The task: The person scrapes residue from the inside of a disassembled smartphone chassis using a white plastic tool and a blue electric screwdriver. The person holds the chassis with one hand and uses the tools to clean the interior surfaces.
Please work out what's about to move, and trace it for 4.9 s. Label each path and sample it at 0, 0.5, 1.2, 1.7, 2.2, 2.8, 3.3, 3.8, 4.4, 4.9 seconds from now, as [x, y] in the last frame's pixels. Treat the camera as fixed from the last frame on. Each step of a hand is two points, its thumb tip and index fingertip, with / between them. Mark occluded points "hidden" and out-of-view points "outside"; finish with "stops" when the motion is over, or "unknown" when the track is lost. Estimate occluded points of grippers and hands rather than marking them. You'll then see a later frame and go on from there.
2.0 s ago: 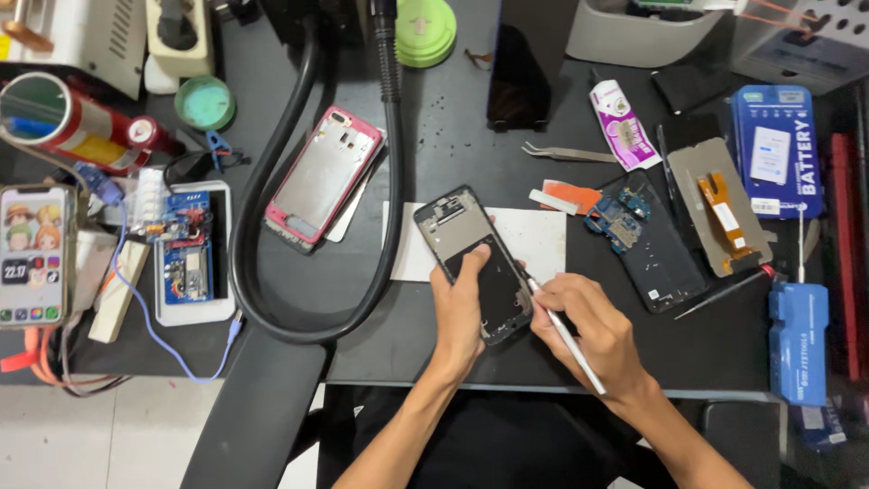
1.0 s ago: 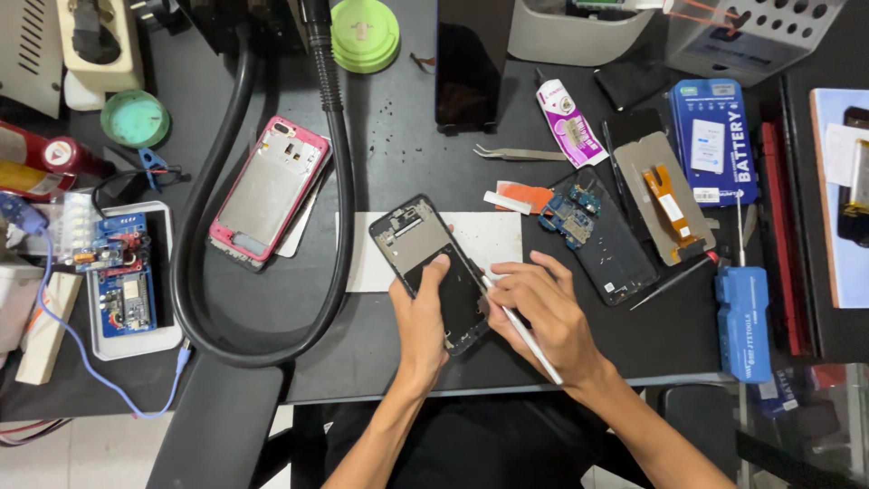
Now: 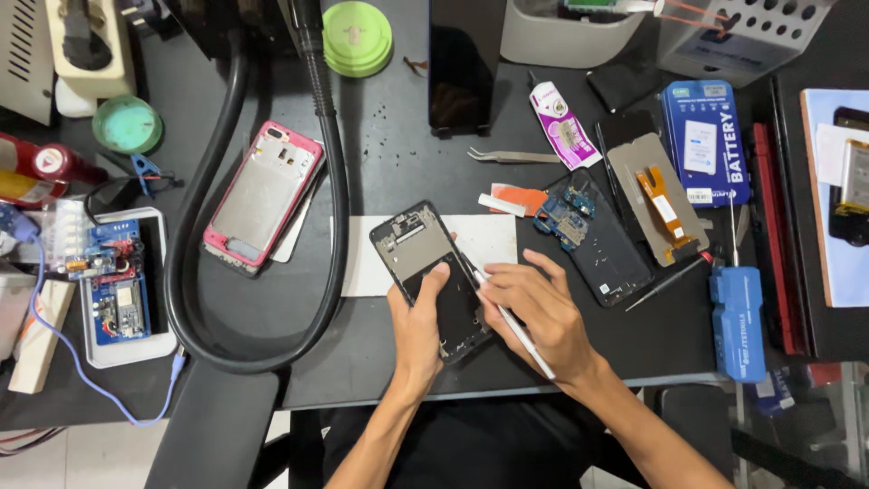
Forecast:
thin white scraping tool: [508, 316] [508, 350] [509, 342] [510, 344] [513, 341] [510, 335] [505, 337] [496, 323] [512, 314] [511, 360]
right hand: [487, 304]/[490, 295] [483, 332]/[490, 325] [486, 321]/[493, 315] [482, 323]/[491, 318] [486, 318]/[496, 314] [482, 312]/[491, 306] [479, 311]/[488, 310] [475, 304]/[482, 299] [489, 295]/[499, 290] [483, 331]/[494, 333]

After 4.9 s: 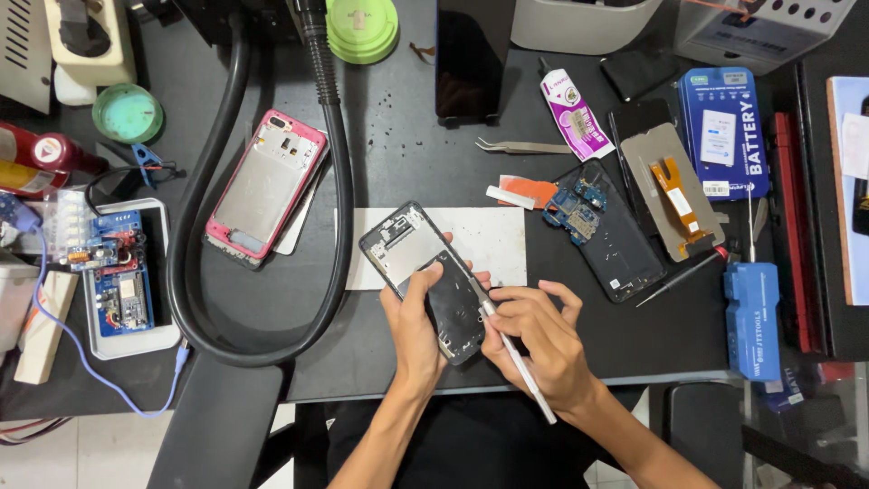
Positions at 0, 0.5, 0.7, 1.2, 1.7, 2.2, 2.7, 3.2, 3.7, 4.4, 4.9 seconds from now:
thin white scraping tool: [515, 355] [514, 350] [513, 345] [517, 343] [512, 333] [513, 353] [513, 351] [515, 348] [510, 337] [526, 349] [524, 343]
right hand: [486, 324]/[497, 327] [486, 321]/[496, 319] [485, 319]/[495, 316] [487, 317]/[497, 314] [485, 313]/[495, 308] [486, 328]/[494, 326] [486, 326]/[493, 323] [487, 326]/[495, 324] [488, 321]/[492, 312] [495, 323]/[506, 315] [497, 321]/[504, 313]

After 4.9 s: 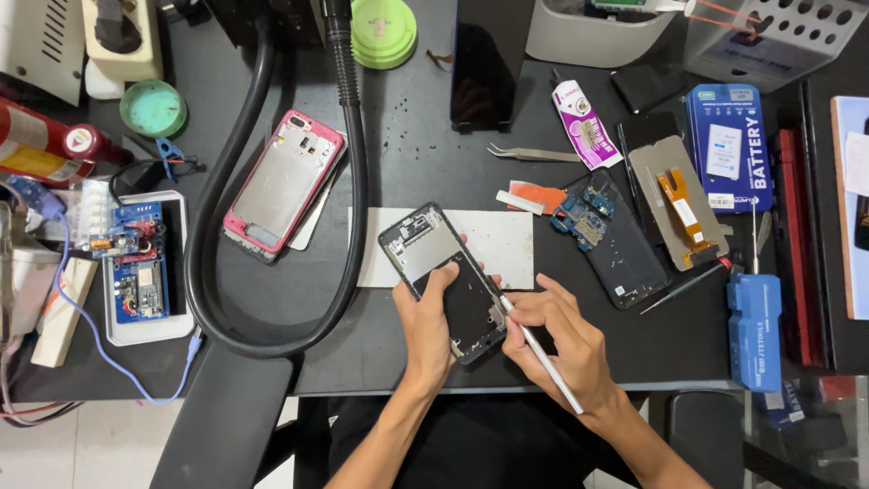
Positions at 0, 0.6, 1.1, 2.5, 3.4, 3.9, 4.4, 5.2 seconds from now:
thin white scraping tool: [535, 346] [527, 336] [530, 339] [526, 332] [513, 342] [507, 346] [508, 343] [539, 382]
right hand: [509, 324]/[516, 316] [504, 319]/[513, 312] [506, 320]/[514, 312] [496, 309]/[507, 300] [486, 317]/[498, 304] [485, 318]/[490, 312] [492, 323]/[496, 314] [512, 354]/[518, 359]

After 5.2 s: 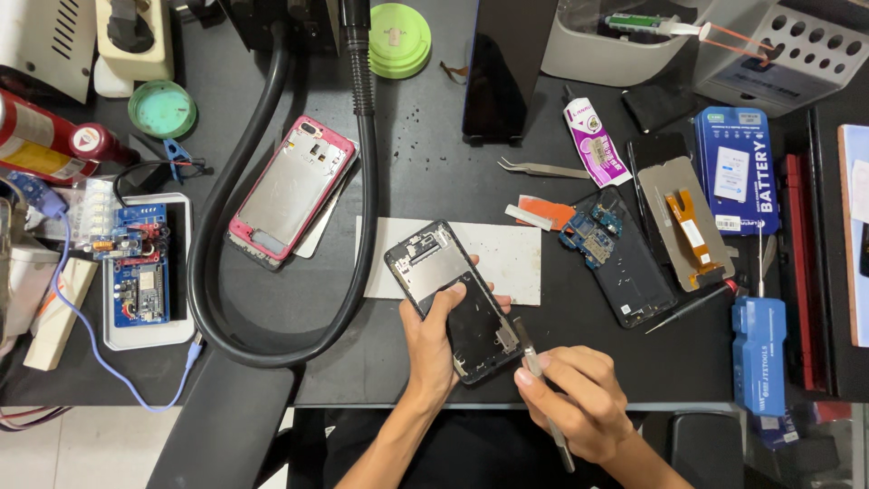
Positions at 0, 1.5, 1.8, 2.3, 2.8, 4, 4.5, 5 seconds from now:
thin white scraping tool: [545, 395] [515, 351] [516, 350] [515, 349] [512, 336] [514, 329] [529, 346] [519, 346]
right hand: [517, 366]/[525, 372] [496, 335]/[503, 320] [495, 334]/[502, 319] [496, 330]/[500, 316] [496, 324]/[500, 308] [497, 314]/[504, 302] [504, 323]/[514, 310] [498, 325]/[509, 315]

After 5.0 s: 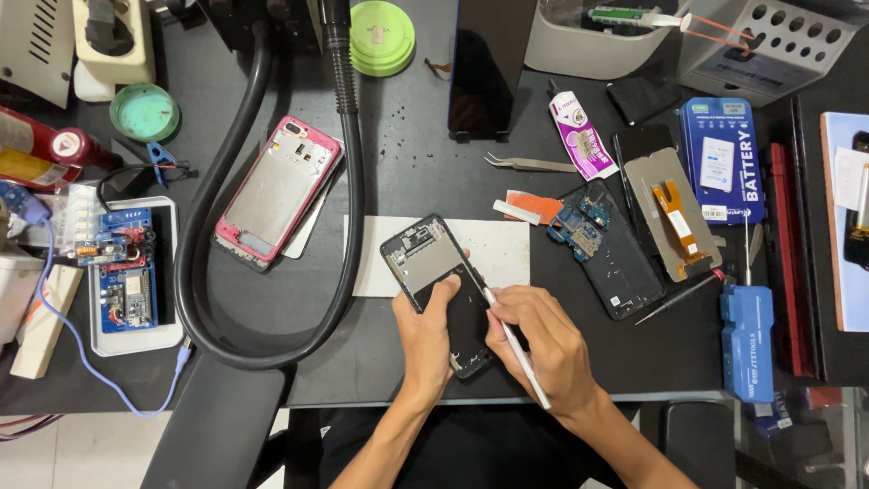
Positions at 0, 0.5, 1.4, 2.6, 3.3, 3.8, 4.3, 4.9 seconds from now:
black smartphone chassis: [444, 295] [441, 297] [447, 297] [450, 342] [464, 357] stops
thin white scraping tool: [512, 340] [512, 342] [512, 331] [547, 403] [539, 394] [539, 389] [541, 389] [547, 393]
left hand: [452, 279]/[460, 254] [451, 280]/[458, 257] [454, 282]/[462, 270] [444, 325]/[479, 288] [456, 339]/[486, 311] [457, 344]/[468, 323] [458, 339]/[475, 315] [460, 345]/[469, 329]
right hand: [490, 320]/[501, 309] [490, 320]/[497, 307] [487, 313]/[493, 300] [518, 374]/[538, 385] [512, 365]/[529, 370] [508, 357]/[524, 355] [506, 353]/[523, 351] [513, 352]/[532, 356]

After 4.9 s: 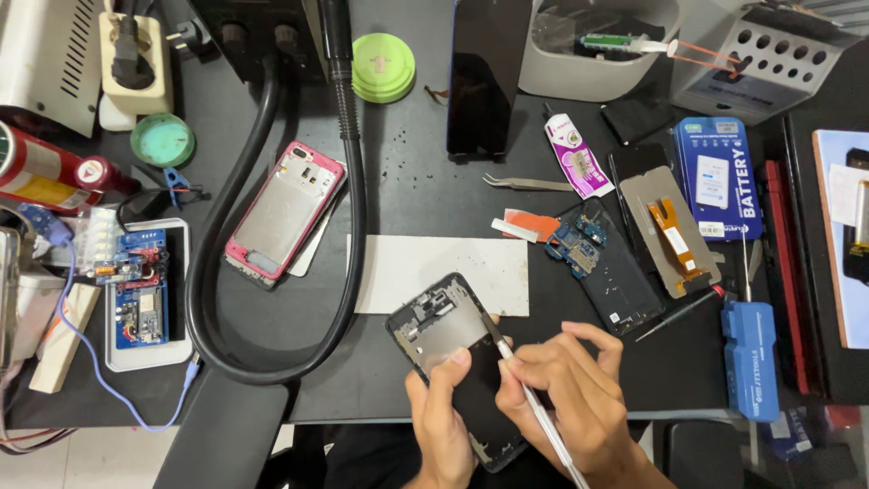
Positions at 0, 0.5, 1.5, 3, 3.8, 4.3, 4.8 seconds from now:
black smartphone chassis: [463, 371] [459, 372] [488, 329] [421, 299] [410, 294] stops
thin white scraping tool: [535, 403] [560, 381] [555, 319] [541, 328] stops
blue electric screwdriver: [751, 359] [751, 359] [751, 359] [592, 330] [576, 316] stops
left hand: [454, 358]/[463, 342] [447, 362]/[469, 332] [489, 305]/[512, 263] [400, 229]/[471, 258] [401, 232]/[457, 267] [401, 229]/[461, 262] [400, 229]/[457, 267]
right hand: [501, 364]/[519, 366] [523, 341]/[541, 337] [583, 334]/[563, 290] [564, 350]/[578, 288] [547, 335]/[559, 279] [547, 348]/[556, 288] [551, 345]/[560, 285]

